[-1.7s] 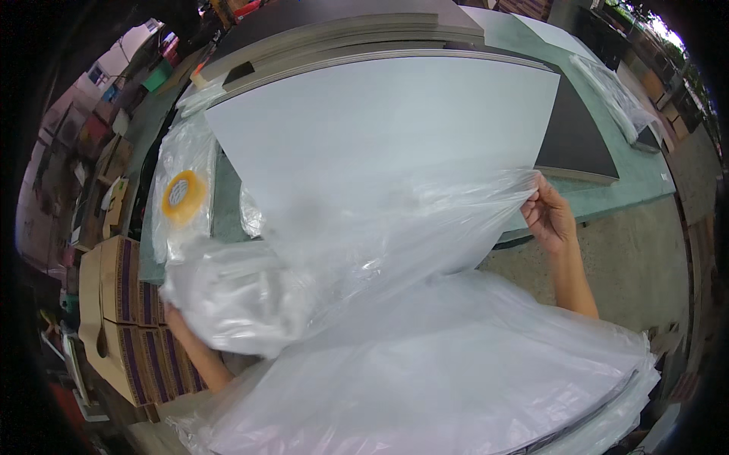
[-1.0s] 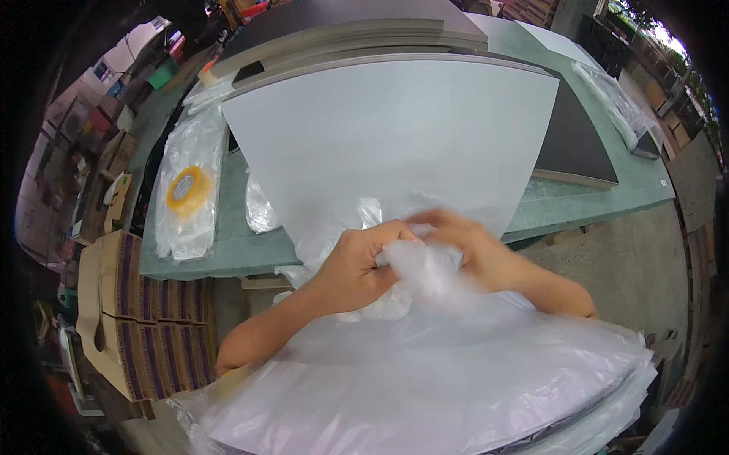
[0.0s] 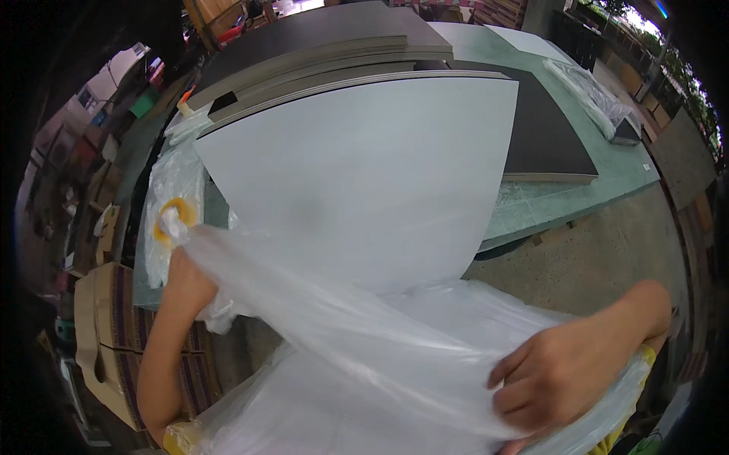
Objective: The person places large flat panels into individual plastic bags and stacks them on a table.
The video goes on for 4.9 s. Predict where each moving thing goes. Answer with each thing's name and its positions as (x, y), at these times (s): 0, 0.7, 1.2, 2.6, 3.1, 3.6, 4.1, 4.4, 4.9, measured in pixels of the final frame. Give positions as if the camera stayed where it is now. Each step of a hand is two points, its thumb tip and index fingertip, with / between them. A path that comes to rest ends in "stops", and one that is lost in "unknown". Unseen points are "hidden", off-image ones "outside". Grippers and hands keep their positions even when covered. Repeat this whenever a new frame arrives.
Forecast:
large black-and-white panel: (364, 176) (364, 176) (354, 200) (404, 382) (409, 381) (411, 385) (396, 389) stops
clear plastic bag: (353, 330) (361, 259) (294, 150) (403, 382) (407, 381) (410, 385) (396, 389) stops
bunch of clear plastic bags: (216, 301) (226, 338) (223, 292) hidden hidden (284, 313) (315, 283) (374, 262) (371, 255)
left hand: (222, 260)/(220, 248) (260, 324)/(254, 319) (192, 190)/(193, 127) (308, 310)/(309, 308) (298, 307)/(293, 303) (362, 321)/(370, 315) (407, 304)/(402, 265) (355, 278)/(338, 235) (312, 234)/(311, 207)
right hand: (523, 404)/(525, 366) (534, 184)/(523, 158) (553, 119)/(522, 65) (477, 280)/(476, 286) (481, 268)/(485, 266) (445, 310)/(436, 296) (377, 311)/(364, 275) (390, 283)/(378, 214) (429, 270)/(428, 261)

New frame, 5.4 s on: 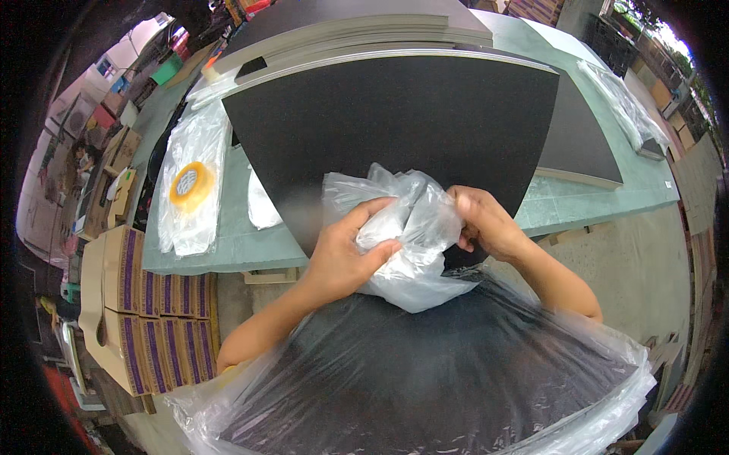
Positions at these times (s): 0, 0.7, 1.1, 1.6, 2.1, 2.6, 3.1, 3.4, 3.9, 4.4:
clear plastic bag: hidden (398, 244) (411, 238) (428, 203) (416, 259) (430, 242) (382, 224) (428, 252) (431, 285) (444, 263)
bunch of clear plastic bags: (399, 233) (238, 286) (334, 301) (308, 268) (268, 269) (310, 292) (248, 272) (322, 312) (321, 305) (289, 279)
left hand: (401, 248)/(396, 206) (172, 278)/(162, 266) (420, 263)/(407, 253) (270, 280)/(269, 275) (230, 236)/(224, 230) (424, 266)/(411, 257) (356, 259)/(335, 213) (415, 284)/(402, 279) (349, 264)/(358, 271) (354, 302)/(358, 293)
right hand: (451, 212)/(438, 226) (496, 205)/(483, 195) (437, 195)/(418, 229) (546, 158)/(536, 157) (479, 204)/(466, 212) (422, 232)/(415, 245) (463, 262)/(457, 251) (453, 256)/(450, 209) (490, 342)/(484, 338) (535, 258)/(528, 246)

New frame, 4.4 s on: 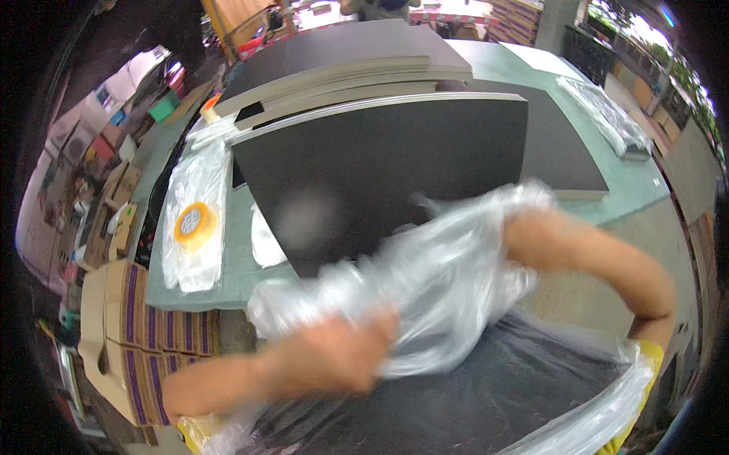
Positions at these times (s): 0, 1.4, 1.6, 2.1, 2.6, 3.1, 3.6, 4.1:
large black-and-white panel: (387, 188) (387, 188) (387, 188) (384, 197) (395, 233) (413, 242) (402, 247) (392, 240)
clear plastic bag: (439, 284) (399, 266) (417, 210) (386, 163) (400, 217) (415, 241) (403, 248) (392, 240)
bunch of clear plastic bags: (302, 301) (259, 326) (289, 312) (270, 283) (271, 307) (305, 339) (329, 336) (333, 329)
left hand: (360, 322)/(364, 314) (262, 290)/(255, 287) (259, 256)/(254, 241) (240, 187)/(252, 134) (226, 222)/(231, 180) (290, 317)/(288, 304) (317, 349)/(315, 339) (305, 338)/(303, 332)
right hand: (523, 274)/(516, 264) (555, 228)/(548, 205) (566, 152)/(559, 127) (557, 147)/(531, 99) (584, 191)/(585, 160) (512, 285)/(507, 283) (493, 279)/(496, 285) (534, 243)/(513, 240)

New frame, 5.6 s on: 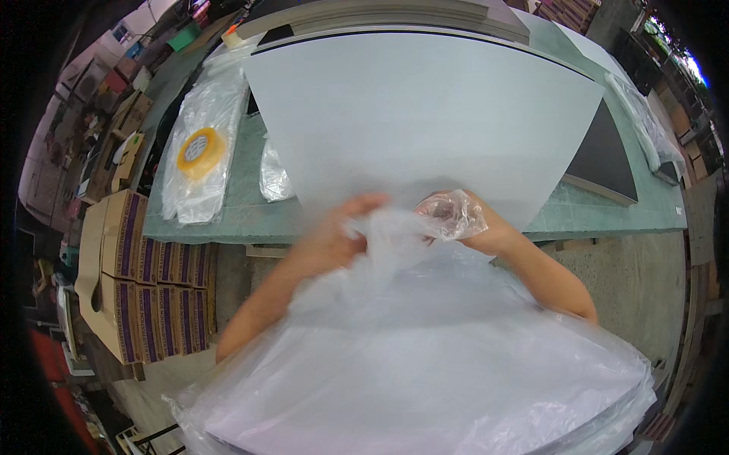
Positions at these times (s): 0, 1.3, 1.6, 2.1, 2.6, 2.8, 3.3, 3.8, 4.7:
large black-and-white panel: (416, 136) (416, 136) (416, 136) (416, 136) (416, 136) (416, 136) (416, 136) (416, 136) (427, 189)
clear plastic bag: hidden (382, 207) (423, 212) (401, 281) (489, 228) (402, 304) (482, 148) (541, 209) (440, 184)
bunch of clear plastic bags: (382, 250) (257, 264) (254, 280) (329, 301) (304, 272) (282, 284) (304, 268) (256, 302) (272, 282)
left hand: (368, 232)/(368, 206) (207, 191)/(204, 185) (408, 286)/(404, 257) (374, 262)/(376, 253) (359, 325)/(345, 308) (302, 232)/(301, 221) (305, 228)/(307, 214) (331, 304)/(317, 297) (239, 206)/(258, 182)
right hand: (432, 226)/(420, 217) (512, 187)/(507, 197) (510, 219)/(502, 194) (453, 328)/(456, 326) (568, 228)/(566, 210) (564, 340)/(546, 333) (593, 166)/(583, 138) (670, 144)/(670, 114) (578, 217)/(564, 194)

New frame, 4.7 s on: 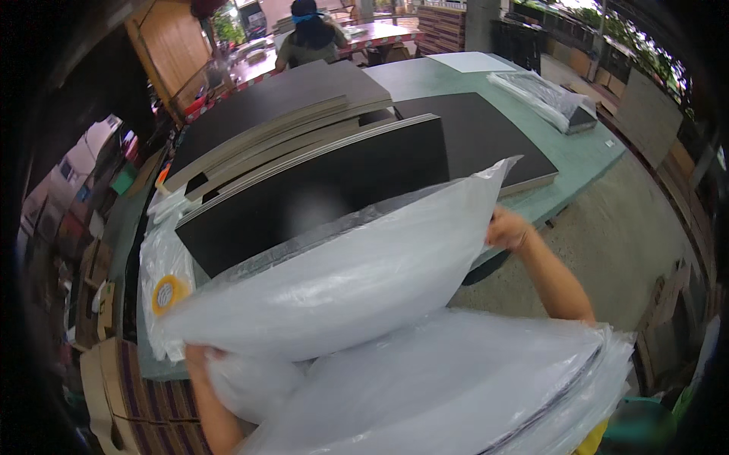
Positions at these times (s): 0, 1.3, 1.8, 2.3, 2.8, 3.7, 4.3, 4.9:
large black-and-white panel: (347, 279) (422, 401) (376, 410) (394, 411) stops
clear plastic bag: (347, 273) (419, 402) (375, 410) (394, 411) stops
bunch of clear plastic bags: (253, 384) hidden (264, 390) (306, 352) (331, 337) (325, 323) (320, 315) (280, 367)
left hand: (211, 335)/(219, 315) (315, 355)/(315, 351) (359, 436)/(377, 425) (349, 306)/(344, 296) (337, 317)/(326, 305) (341, 329)/(322, 292) (291, 337)/(282, 320) (329, 341)/(314, 333)
right hand: (486, 235)/(466, 223) (461, 294)/(464, 294) (507, 377)/(443, 389) (383, 352)/(379, 341) (358, 318)/(343, 285) (358, 332)/(359, 325) (390, 254)/(381, 259) (350, 309)/(350, 313)

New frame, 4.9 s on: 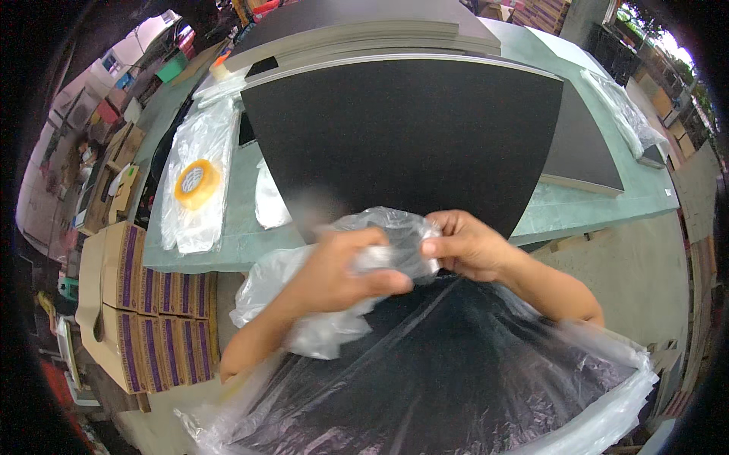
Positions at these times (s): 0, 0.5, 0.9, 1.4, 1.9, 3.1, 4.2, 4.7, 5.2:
bunch of clear plastic bags: (319, 284) (317, 280) (313, 267) (315, 268) (315, 269) (319, 270) (317, 272) (317, 270) (243, 234)
left hand: (392, 267)/(372, 253) (207, 296)/(209, 293) (340, 266)/(332, 263) (430, 261)/(418, 248) (417, 253)/(406, 252) (405, 247)/(387, 242) (415, 259)/(408, 256) (387, 257)/(385, 247) (290, 252)/(283, 236)
right hand: (423, 238)/(418, 242) (541, 194)/(524, 199) (459, 229)/(451, 237) (436, 237)/(427, 238) (432, 222)/(432, 239) (441, 240)/(439, 245) (434, 233)/(428, 244) (451, 236)/(444, 235) (481, 215)/(475, 212)

